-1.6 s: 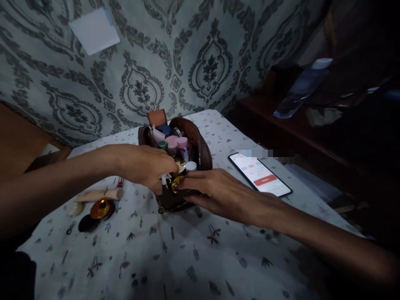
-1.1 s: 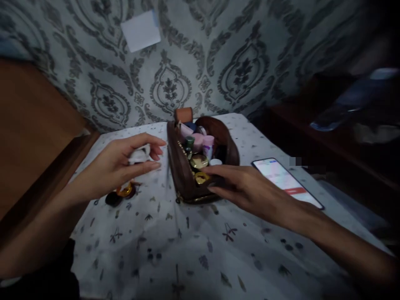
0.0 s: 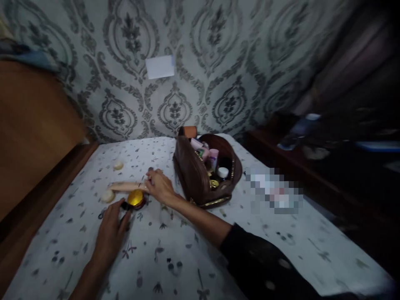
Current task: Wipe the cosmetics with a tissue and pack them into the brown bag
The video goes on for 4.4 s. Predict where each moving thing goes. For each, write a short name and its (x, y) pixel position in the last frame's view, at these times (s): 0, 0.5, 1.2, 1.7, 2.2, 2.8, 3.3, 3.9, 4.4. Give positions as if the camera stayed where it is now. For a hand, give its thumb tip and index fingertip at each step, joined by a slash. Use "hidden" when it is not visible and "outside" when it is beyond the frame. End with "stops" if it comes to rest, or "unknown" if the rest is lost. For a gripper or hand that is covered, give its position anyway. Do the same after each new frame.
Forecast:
white tissue: hidden hidden (114, 211) (153, 200) (156, 207) (151, 207) (156, 223) (171, 231) (165, 231)
dark red lip gloss tube: (150, 172) (151, 173) (151, 180) (159, 194) (160, 200) (159, 204) (169, 223) (178, 222) (175, 224)
left hand: (129, 211)/(126, 200) (129, 214)/(124, 199) (112, 205)/(105, 190) (156, 202)/(149, 187) (161, 212)/(159, 202) (153, 210)/(150, 199) (154, 223)/(161, 218) (160, 233)/(174, 225) (157, 231)/(165, 225)
right hand: (147, 181)/(146, 176) (148, 180)/(147, 175) (147, 182)/(150, 175) (159, 207)/(157, 192) (160, 210)/(161, 199) (164, 206)/(159, 204) (169, 231)/(168, 221) (176, 229)/(173, 225) (174, 230)/(173, 227)

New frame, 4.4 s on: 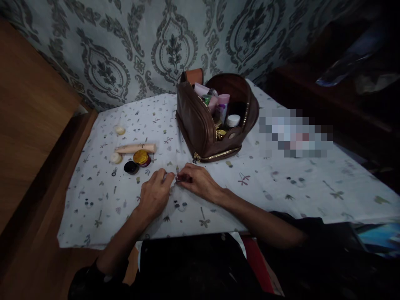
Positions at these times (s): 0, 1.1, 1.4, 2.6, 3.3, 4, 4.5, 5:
white tissue: (171, 182) (171, 187) (176, 187) (180, 191) (147, 185) (155, 191) stops
dark red lip gloss tube: (182, 178) (181, 179) (183, 181) (179, 180) (168, 186) (172, 188) stops
left hand: (164, 183)/(171, 178) (162, 192)/(172, 182) (169, 189)/(180, 182) (171, 193)/(178, 185) (148, 186)/(150, 177) (150, 194)/(157, 185) stops
right hand: (180, 181)/(179, 179) (179, 185)/(177, 181) (182, 186)/(177, 182) (182, 186)/(172, 178) (175, 189)/(170, 184) (175, 194)/(171, 187) (175, 191)/(172, 187) (174, 196)/(170, 189)

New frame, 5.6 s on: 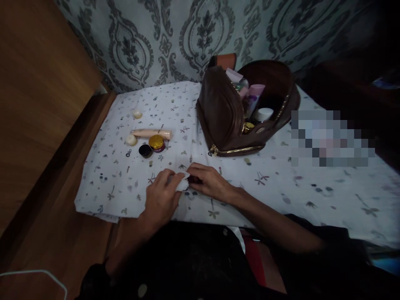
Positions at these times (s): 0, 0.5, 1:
white tissue: (182, 182) (157, 180) (160, 170)
dark red lip gloss tube: (193, 178) (177, 182) (178, 180)
left hand: (174, 185)/(183, 174) (158, 180)/(162, 174) (169, 168)/(165, 168)

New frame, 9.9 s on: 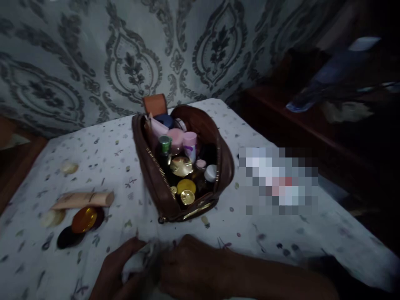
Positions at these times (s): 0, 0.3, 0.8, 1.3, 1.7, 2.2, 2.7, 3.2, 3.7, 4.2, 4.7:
white tissue: (139, 262) (113, 272) (2, 254) (87, 215) (84, 231) (104, 258) (96, 248) (94, 248) (100, 252) (102, 251) (109, 249)
red jar with gold lid: (87, 220) (87, 220) (87, 220) (95, 224) (101, 228) (120, 256) (117, 245) (118, 234) (129, 225) (131, 224) (132, 226)
left hand: (139, 271)/(140, 248) (120, 272)/(123, 258) (16, 245)/(24, 240) (93, 218)/(85, 205) (95, 233)/(89, 212) (100, 270)/(115, 248) (102, 258)/(110, 223) (100, 260)/(102, 227) (106, 258)/(104, 232) (107, 256)/(106, 232) (104, 250)/(114, 227)
right hand: (162, 289)/(172, 285) (160, 275)/(170, 284) (152, 273)/(162, 286) (103, 270)/(110, 280) (96, 267)/(94, 220) (93, 293)/(92, 263) (94, 281)/(104, 245) (98, 275)/(107, 221) (115, 249)/(120, 227) (124, 244)/(117, 220) (122, 248)/(117, 227)

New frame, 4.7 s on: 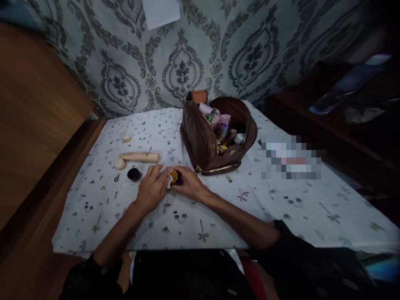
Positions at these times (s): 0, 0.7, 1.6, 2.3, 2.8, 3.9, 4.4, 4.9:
white tissue: (169, 178) (160, 186) (155, 182) stops
red jar with gold lid: (176, 177) (171, 182) stops
left hand: (167, 177)/(171, 168) (158, 183)/(163, 173) (151, 186)/(160, 178) (154, 182)/(161, 176) stops
right hand: (171, 186)/(168, 172) (165, 195)/(161, 175) (167, 192)/(161, 175) (168, 193)/(162, 172) (166, 187)/(162, 172) (171, 195)/(163, 174) (168, 194)/(165, 173) (167, 193)/(168, 179)

